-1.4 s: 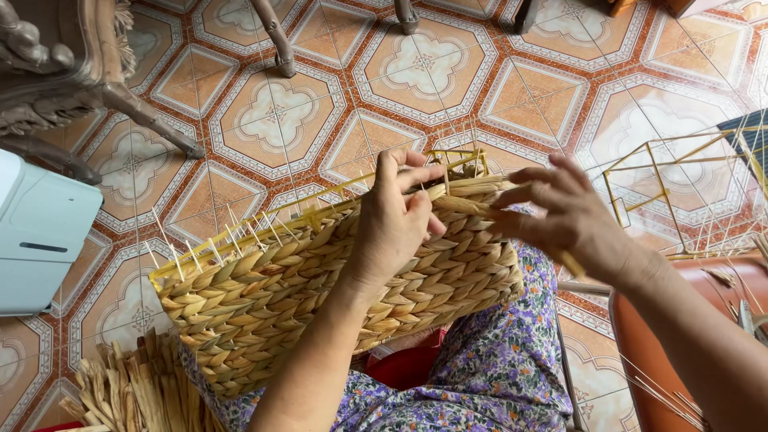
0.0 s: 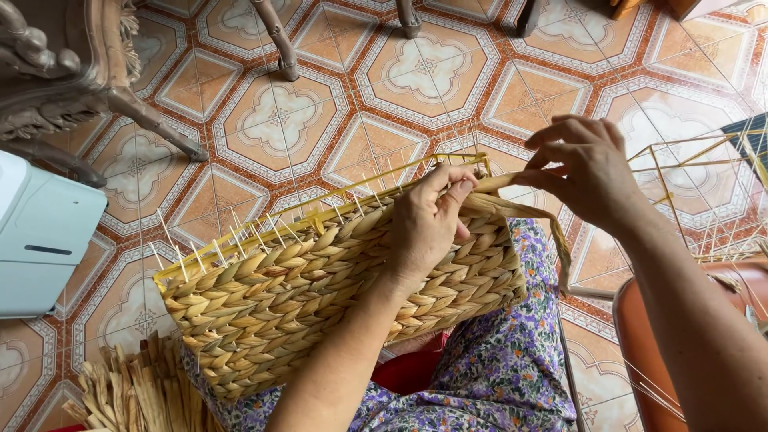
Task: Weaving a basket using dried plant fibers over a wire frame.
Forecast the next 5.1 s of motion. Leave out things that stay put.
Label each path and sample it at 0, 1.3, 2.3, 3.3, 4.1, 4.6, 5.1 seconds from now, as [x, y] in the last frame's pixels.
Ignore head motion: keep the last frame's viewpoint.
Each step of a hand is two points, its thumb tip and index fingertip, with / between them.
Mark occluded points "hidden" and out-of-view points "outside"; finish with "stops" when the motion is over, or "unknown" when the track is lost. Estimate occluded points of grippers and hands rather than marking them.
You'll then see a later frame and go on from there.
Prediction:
woven basket on yellow wire frame: [340, 282] [346, 278] [344, 283] [342, 272] [342, 274] [341, 274] [367, 167]
golden twisted fiber strand: [546, 218] [449, 108] [392, 159] [547, 198] [536, 192] hidden hidden
left hand: [470, 185]/[473, 183] [494, 219]/[476, 215] [457, 187]/[444, 170] [352, 207]/[327, 193] [477, 170]/[486, 140] [503, 167]/[490, 136] unknown
right hand: [521, 184]/[533, 173] [484, 194]/[472, 174] [531, 157]/[542, 150] [571, 179]/[569, 189] [527, 166]/[520, 157] [519, 182]/[514, 173] [500, 214]/[488, 199]

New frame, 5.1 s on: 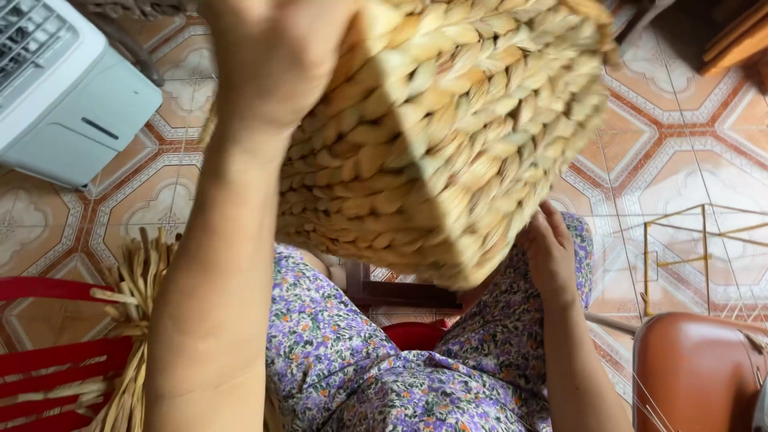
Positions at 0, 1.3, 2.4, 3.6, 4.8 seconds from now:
woven basket on yellow wire frame: [426, 138] [411, 273] [397, 272] [394, 259] [393, 249]
golden twisted fiber strand: hidden [420, 330] [371, 353] [386, 327] [386, 327]
right hand: [540, 215]/[531, 200] [427, 328]/[407, 293] [367, 305]/[352, 291] [392, 269]/[397, 262] [386, 327]/[389, 332]

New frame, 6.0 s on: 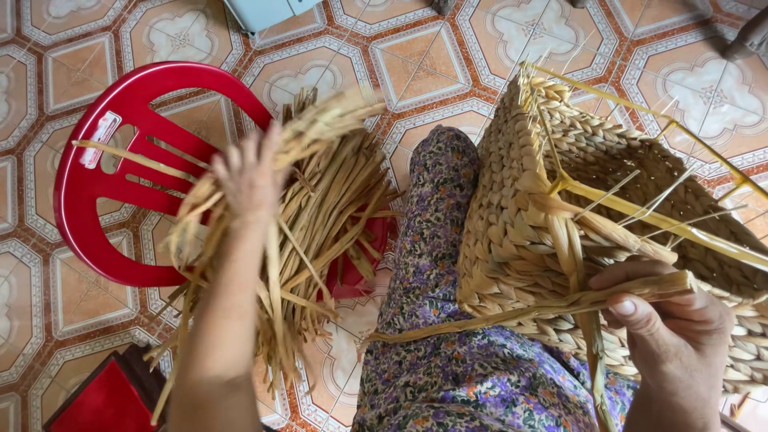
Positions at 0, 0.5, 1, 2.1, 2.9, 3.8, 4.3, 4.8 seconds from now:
woven basket on yellow wire frame: [594, 234] [594, 234] [594, 234] [642, 262] [643, 265] [639, 265] [640, 267] [635, 272]
golden twisted fiber strand: [586, 312] [586, 312] [586, 312] [572, 314] [743, 256] outside [756, 358] outside
long pale fiber strand: [528, 313] hidden hidden outside outside [639, 410] outside outside
bunch of dried plant fibers: [264, 198] [292, 208] [288, 225] stops
left hand: [285, 170]/[275, 125] [299, 166]/[266, 136] [532, 246]/[533, 229] [558, 241]/[562, 234] [586, 238]/[577, 230] [619, 261]/[620, 263] [636, 262]/[627, 244] [626, 278]/[617, 267]

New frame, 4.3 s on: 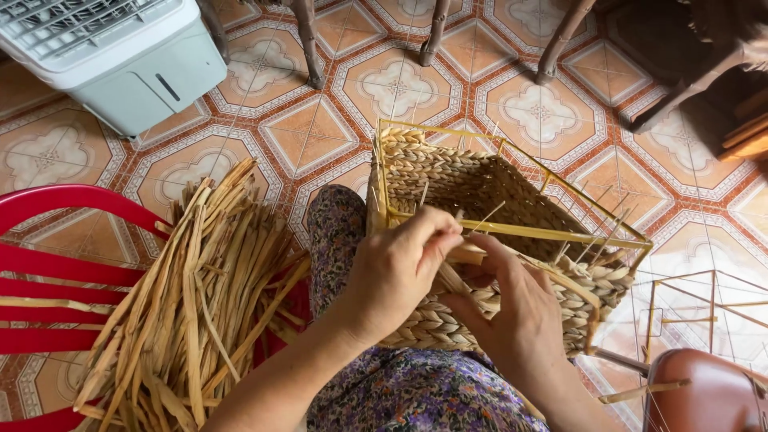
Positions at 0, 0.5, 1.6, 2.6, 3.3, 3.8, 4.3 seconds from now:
golden twisted fiber strand: [564, 282] [620, 294] [536, 273] [540, 354] [502, 313] [529, 280] [579, 259]
long pale fiber strand: [528, 406] [625, 312] [640, 363] [633, 360] [614, 350] [531, 260] [529, 314]
left hand: [458, 240]/[449, 229] [466, 255]/[459, 248] [462, 243]/[456, 245] [481, 262]/[483, 242] [451, 236]/[442, 226] [499, 241]/[494, 229] [467, 253]/[470, 236]
right hand: [442, 306]/[480, 238] [484, 276]/[480, 240] [489, 267]/[512, 231] [495, 260]/[492, 245] [491, 291]/[503, 280] [531, 311]/[535, 301] [593, 248]/[599, 242]

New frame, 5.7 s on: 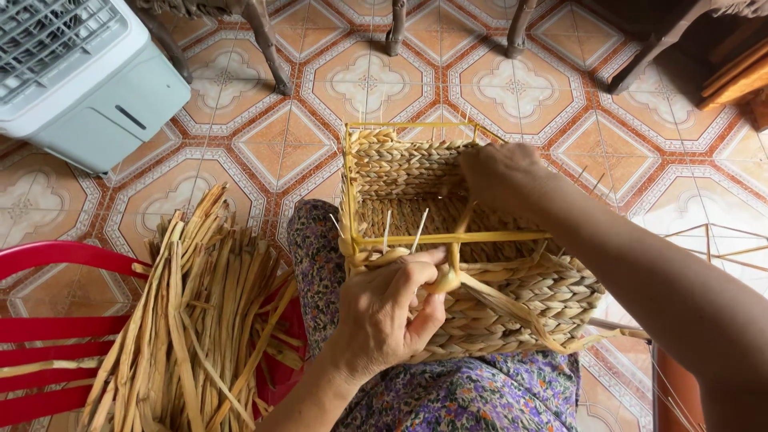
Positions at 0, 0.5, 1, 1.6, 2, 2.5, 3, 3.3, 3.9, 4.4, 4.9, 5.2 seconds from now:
woven basket on yellow wire frame: [462, 246] [468, 247] [474, 248] [480, 247] [479, 248] [472, 247] [473, 247] [473, 246] [473, 249] [480, 248] stops
golden twisted fiber strand: [462, 226] [460, 229] [518, 239] [486, 257] [280, 240] [303, 316] [484, 337] stops
long pale fiber strand: [534, 326] [545, 314] [548, 331] [548, 331] [549, 331] [537, 254] [616, 281] [508, 248] [497, 253] [502, 260] [503, 260] [444, 252]
left hand: [440, 282]/[435, 270] [424, 259]/[417, 240] [504, 267]/[489, 242] [439, 249]/[433, 232] [334, 230]/[382, 215] [360, 288]/[399, 266] [435, 254]/[446, 227] [422, 247]/[407, 249] [418, 244]/[406, 245] [427, 255]/[408, 268] [434, 261]/[419, 248] [435, 252]/[420, 250]
right hand: [479, 185]/[486, 183] [476, 228]/[456, 222] [509, 224]/[474, 226] [539, 149]/[524, 155] [468, 286]/[479, 257] [473, 226]/[466, 203] [446, 229]/[455, 215] [462, 242]/[427, 204] [417, 216]/[409, 205] [417, 209]/[410, 237] [418, 195]/[405, 204] [419, 182]/[404, 187]

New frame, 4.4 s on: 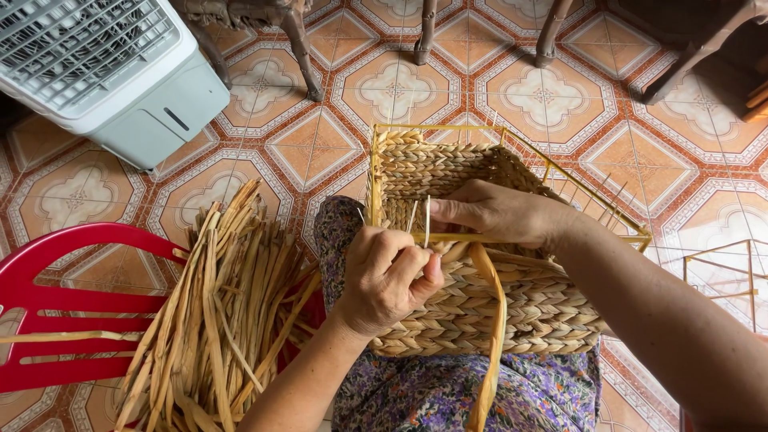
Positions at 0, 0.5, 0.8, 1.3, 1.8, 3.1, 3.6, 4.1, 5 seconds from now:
golden twisted fiber strand: [497, 336] [497, 336] [497, 336] [497, 336] [497, 336] [497, 336] [497, 336] [496, 315] [312, 233]
long pale fiber strand: [510, 258] [511, 257] [455, 249] [459, 239] [457, 243] [474, 310] [428, 343] [388, 350] [388, 350]
left hand: [437, 251]/[418, 262] [443, 257]/[428, 243] [445, 248]/[430, 246] [450, 243]/[433, 244] [448, 236]/[430, 236] [451, 377]/[416, 371] outside/[252, 418] [347, 345]/[352, 302] [399, 239]/[393, 209]
right hand: [429, 206]/[423, 235] [430, 193]/[419, 203] [432, 182]/[419, 187] [471, 138]/[453, 145] [454, 151]/[441, 161] [454, 159]/[443, 173] [470, 150]/[457, 154] [472, 246]/[459, 223] [438, 233]/[422, 216]

